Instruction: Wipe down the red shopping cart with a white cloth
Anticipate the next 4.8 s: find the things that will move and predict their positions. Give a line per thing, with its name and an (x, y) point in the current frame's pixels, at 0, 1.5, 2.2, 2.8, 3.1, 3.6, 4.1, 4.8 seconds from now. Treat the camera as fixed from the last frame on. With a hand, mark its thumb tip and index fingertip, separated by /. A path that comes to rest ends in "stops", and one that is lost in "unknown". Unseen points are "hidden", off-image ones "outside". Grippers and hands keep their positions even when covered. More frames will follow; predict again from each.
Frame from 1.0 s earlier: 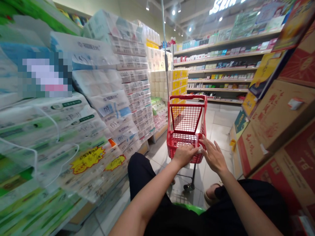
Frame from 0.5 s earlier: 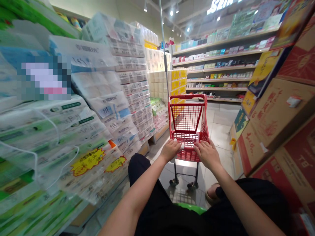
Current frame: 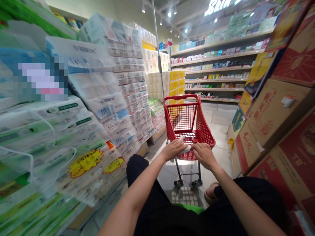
red shopping cart: (187, 129) (183, 131) (182, 130) (183, 130) (183, 130) (182, 129) stops
white cloth: (184, 148) (186, 149) (184, 147) (172, 141) (182, 145) (177, 146) (171, 147) (168, 146)
left hand: (182, 151)/(188, 147) (193, 156)/(195, 151) (192, 153)/(192, 150) (177, 137)/(179, 135) (189, 151)/(189, 148) (181, 153)/(181, 151) (181, 148)/(180, 148) (173, 150)/(174, 146)
right hand: (195, 150)/(192, 148) (200, 149)/(201, 153) (199, 149)/(199, 152) (197, 149)/(197, 152) (197, 149)/(197, 152) (192, 153)/(189, 150) (195, 149)/(197, 149) (190, 152)/(189, 148)

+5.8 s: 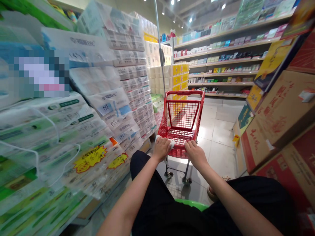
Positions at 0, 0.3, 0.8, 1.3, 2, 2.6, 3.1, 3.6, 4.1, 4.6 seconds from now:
white cloth: (166, 142) (167, 148) (171, 144) (176, 148) (190, 155) (188, 150) (197, 144) (189, 152) (196, 147) (194, 155)
left hand: (171, 145)/(171, 144) (184, 147)/(182, 146) (175, 145)/(178, 143) (188, 149)/(190, 138) (184, 142)/(183, 142) (185, 148)/(183, 145) (183, 150)/(182, 147) (183, 150)/(182, 148) (185, 151)/(184, 148) (186, 153)/(184, 150)
right hand: (186, 151)/(186, 148) (189, 148)/(187, 147) (192, 150)/(192, 146) (194, 145)/(190, 139) (190, 148)/(190, 146) (187, 146)/(189, 143) (197, 133)/(194, 131) (191, 148)/(188, 144) (197, 135)/(193, 133) (194, 149)/(190, 144)

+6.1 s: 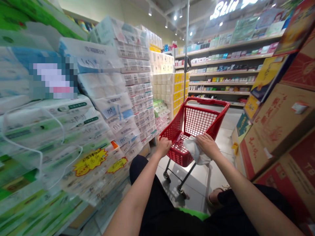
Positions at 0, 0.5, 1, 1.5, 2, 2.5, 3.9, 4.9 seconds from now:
red shopping cart: (193, 132) (201, 133) (207, 134) (210, 135) (210, 135) (208, 135) stops
white cloth: (195, 149) (194, 153) (200, 149) (195, 155) (191, 154) (201, 152) (189, 158) (205, 149)
left hand: (171, 141)/(170, 148) (193, 151)/(187, 151) (183, 150)/(178, 150) (182, 153)/(176, 152) (182, 151)/(177, 150) (180, 151)/(175, 151) stops
right hand: (195, 142)/(194, 140) (193, 144)/(192, 141) (201, 140)/(201, 139) (191, 143)/(193, 145) (186, 144)/(187, 144) (197, 140)/(196, 140) (185, 147)/(184, 144) (203, 141)/(200, 135)

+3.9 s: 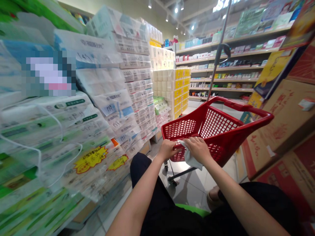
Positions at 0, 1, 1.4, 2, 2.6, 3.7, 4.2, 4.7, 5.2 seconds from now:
red shopping cart: (211, 132) (209, 131) (210, 131) (206, 131) (203, 131) (192, 129) (189, 129) stops
white cloth: (191, 155) (207, 147) (186, 151) (202, 148) (202, 153) (194, 157) (197, 149) (203, 152) (192, 156)
left hand: (181, 149)/(175, 149) (181, 149)/(175, 149) (186, 150)/(181, 148) (189, 150)/(184, 148) (185, 155)/(182, 147) (186, 155)/(186, 145) (181, 150)/(179, 146) (184, 151)/(182, 149) (183, 151)/(183, 149)
right hand: (187, 144)/(185, 141) (205, 139)/(202, 133) (186, 146)/(183, 140) (199, 140)/(196, 136) (198, 142)/(195, 140) (190, 151)/(190, 151) (187, 148)/(188, 148) (202, 150)/(200, 144) (190, 149)/(190, 148)

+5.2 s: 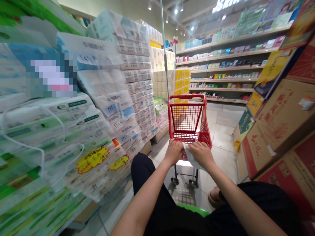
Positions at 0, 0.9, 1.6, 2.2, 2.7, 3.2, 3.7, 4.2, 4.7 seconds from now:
white cloth: (192, 156) (207, 152) (199, 155) (192, 150) (209, 151) (195, 156) (194, 155) (206, 154) (190, 151)
left hand: (184, 150)/(183, 149) (187, 151)/(185, 149) (187, 152)/(186, 147) (187, 150)/(188, 146) (190, 152)/(189, 147) (188, 153)/(186, 149) (190, 155)/(188, 148) (189, 155)/(188, 144) (187, 151)/(191, 144)
right hand: (190, 148)/(190, 148) (208, 148)/(204, 144) (198, 151)/(197, 148) (190, 148)/(192, 146) (210, 147)/(209, 144) (196, 152)/(194, 148) (194, 151)/(194, 149) (207, 152)/(205, 147) (188, 151)/(189, 150)

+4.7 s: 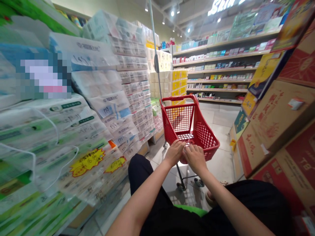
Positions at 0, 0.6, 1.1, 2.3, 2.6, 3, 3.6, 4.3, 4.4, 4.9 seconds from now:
red shopping cart: (187, 130) (185, 131) (179, 131) (173, 131) (173, 131) (174, 132) (177, 133) stops
white cloth: (187, 151) (195, 157) (195, 158) (204, 152) (196, 146) (199, 150) (201, 148) (206, 154) (206, 154) (203, 154)
left hand: (184, 151)/(187, 144) (186, 153)/(187, 143) (190, 153)/(187, 143) (181, 143)/(185, 136) (183, 147)/(185, 136) (181, 147)/(185, 137) (188, 148)/(190, 133) (191, 143)/(195, 140) (191, 143)/(195, 140) (184, 142)/(183, 140)
right hand: (185, 152)/(186, 151) (191, 154)/(193, 155) (190, 151)/(193, 152) (204, 146)/(203, 145) (194, 144)/(196, 141) (203, 147)/(200, 141) (190, 147)/(189, 136) (217, 149)/(217, 149) (218, 148)/(217, 149) (223, 152)/(223, 147)

